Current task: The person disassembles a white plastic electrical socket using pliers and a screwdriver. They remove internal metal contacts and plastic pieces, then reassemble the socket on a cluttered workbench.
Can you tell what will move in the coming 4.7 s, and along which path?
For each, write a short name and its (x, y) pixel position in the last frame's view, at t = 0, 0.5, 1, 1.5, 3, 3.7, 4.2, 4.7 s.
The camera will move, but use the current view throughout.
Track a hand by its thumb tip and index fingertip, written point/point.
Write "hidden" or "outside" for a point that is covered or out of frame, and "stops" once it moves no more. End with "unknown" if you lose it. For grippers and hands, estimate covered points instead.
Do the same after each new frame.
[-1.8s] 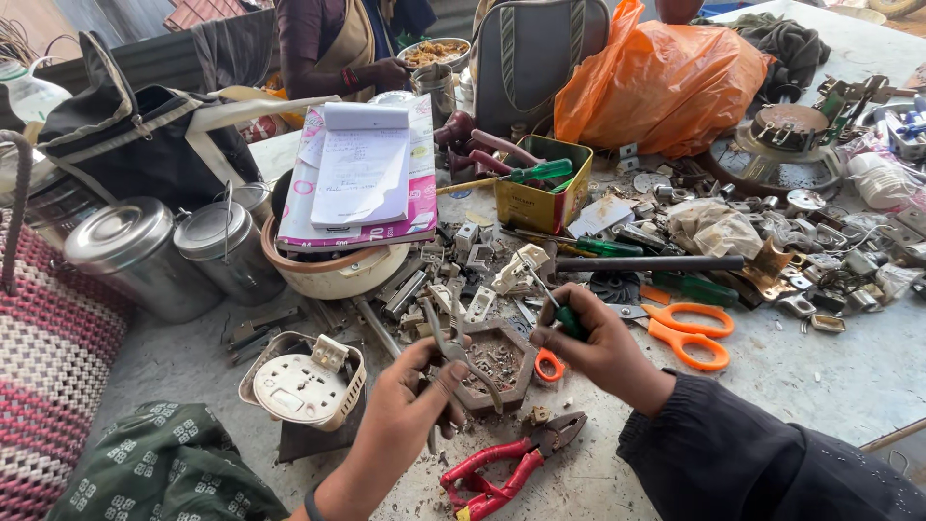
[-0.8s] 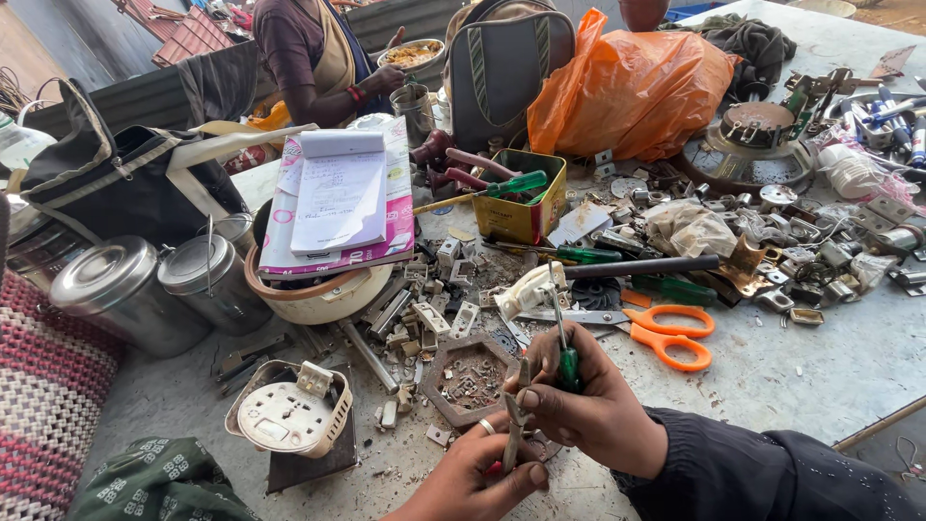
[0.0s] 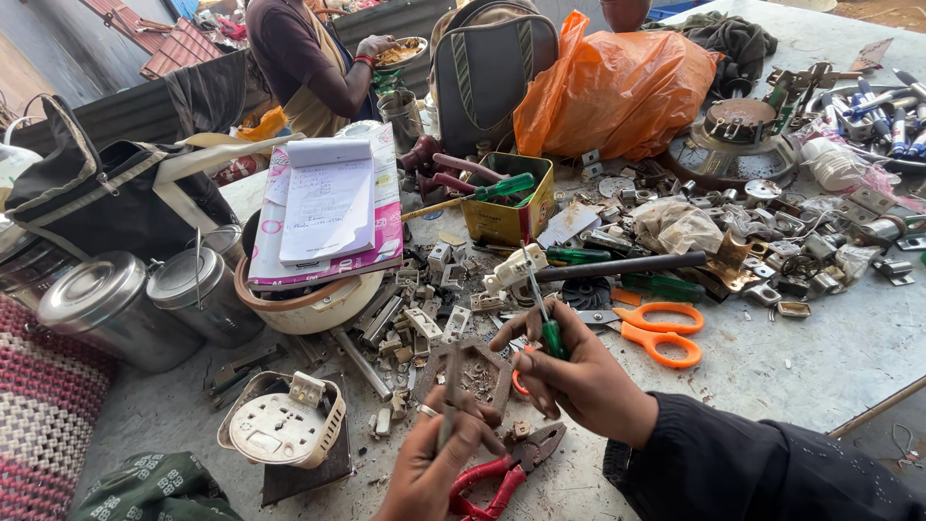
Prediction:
bare metal long-nose pliers: (450, 397) (453, 391) (463, 389) (450, 383) (447, 375) (455, 385) (432, 373) (436, 376)
small green-handled screwdriver: (550, 327) (540, 321) (538, 323) (541, 322) (535, 307) (538, 314) stops
left hand: (470, 428)/(488, 428) (463, 421)/(462, 457) (470, 419)/(471, 447) (464, 412)/(465, 447) (455, 395)/(476, 402) (466, 405)/(481, 410) (448, 392)/(469, 401) (449, 393)/(467, 402)
right hand: (523, 355)/(525, 331) (518, 334)/(514, 327) (517, 334)/(512, 331) (523, 330)/(519, 329) (523, 310)/(518, 316) (531, 320)/(525, 328) stops

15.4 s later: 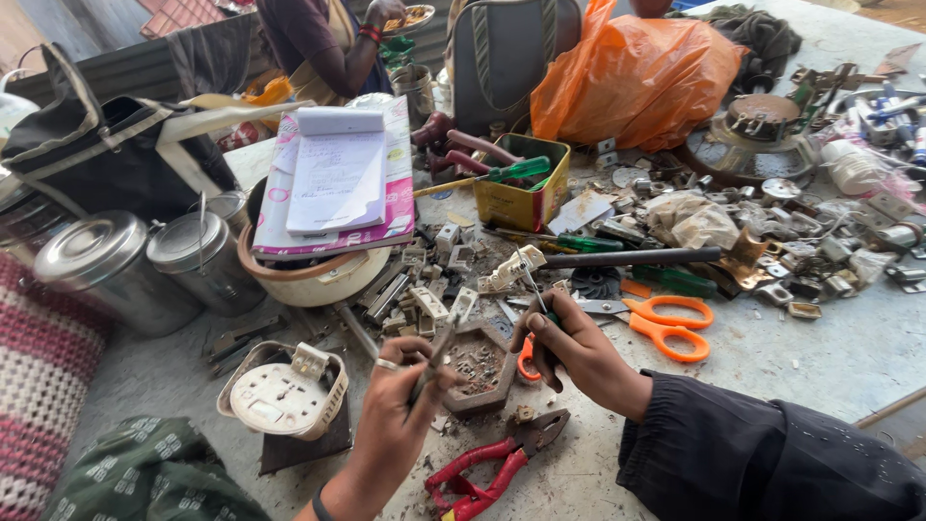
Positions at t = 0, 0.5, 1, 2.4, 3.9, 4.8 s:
bare metal long-nose pliers: (437, 359) (446, 348) (459, 353) (459, 355) (467, 366) (467, 367)
small green-handled screwdriver: (548, 314) (565, 341) (564, 354) (550, 370) (566, 335) (549, 359)
white plastic socket piece: (515, 268) (530, 295) (526, 315) (504, 363) (521, 312) (504, 332)
left hand: (451, 377)/(458, 383) (455, 370)/(457, 373) (468, 375)/(462, 374) (468, 380)/(458, 384) (476, 385)/(472, 368) (473, 386)/(464, 374)
right hand: (540, 318)/(533, 325) (558, 348)/(546, 351) (560, 368)/(552, 373) (542, 388)/(523, 380) (550, 350)/(543, 339) (533, 376)/(522, 350)

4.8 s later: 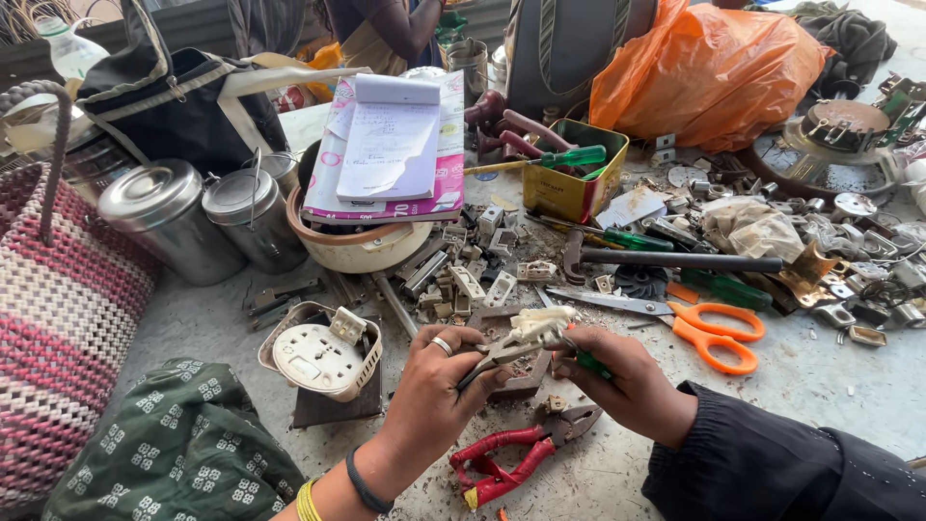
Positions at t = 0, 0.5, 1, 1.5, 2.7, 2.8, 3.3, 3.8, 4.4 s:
bare metal long-nose pliers: (499, 355) (493, 354) (495, 350) (489, 353) (490, 341) (479, 340) (497, 338) stops
small green-handled screwdriver: (583, 357) (585, 355) (580, 352) (573, 354) (604, 332) (607, 332) (600, 337) (590, 348) (603, 331)
white plastic socket piece: (540, 324) (539, 318) (529, 317) (524, 322) (571, 287) (574, 288) (556, 295) (544, 310) (567, 282)
left hand: (504, 375)/(495, 361) (510, 372)/(479, 342) (508, 369)/(486, 352) (510, 375)/(480, 348) (497, 359)/(495, 326) (495, 356)/(493, 322) (500, 363)/(494, 322) (503, 368)/(496, 346) (498, 366)/(498, 332)
right hand: (564, 372)/(556, 345) (576, 368)/(571, 342) (570, 369)/(562, 337) (563, 373)/(554, 342) (601, 350)/(591, 320) (601, 351)/(591, 321) (593, 356)/(589, 325) (583, 369)/(577, 335) (595, 349)/(592, 319)

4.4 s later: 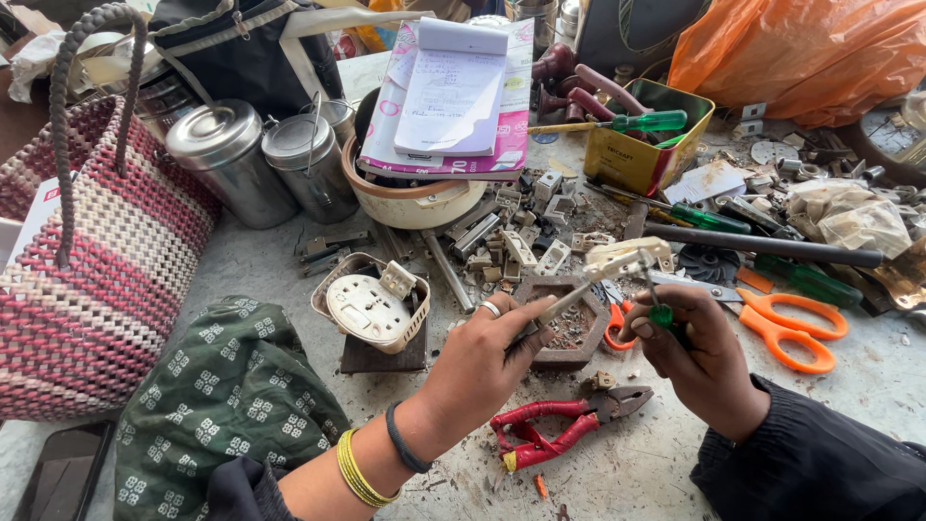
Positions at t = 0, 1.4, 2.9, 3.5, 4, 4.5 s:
bare metal long-nose pliers: (548, 314) (568, 331) (562, 347) (534, 303) (515, 305) (518, 310)
small green-handled screwdriver: (660, 313) (646, 336) (644, 352) (603, 369) (648, 322) (599, 351)
white plastic socket piece: (627, 258) (626, 277) (600, 322) (582, 303) (608, 262) (568, 282)
left hand: (547, 337)/(549, 302) (571, 358)/(581, 339) (592, 384)/(581, 350) (534, 312)/(524, 299) (539, 316)/(522, 295) (522, 316)/(538, 296)
right hand: (648, 331)/(649, 300) (630, 354)/(632, 326) (634, 375)/(620, 346) (594, 389)/(580, 393) (646, 330)/(621, 333) (566, 388)/(564, 339)

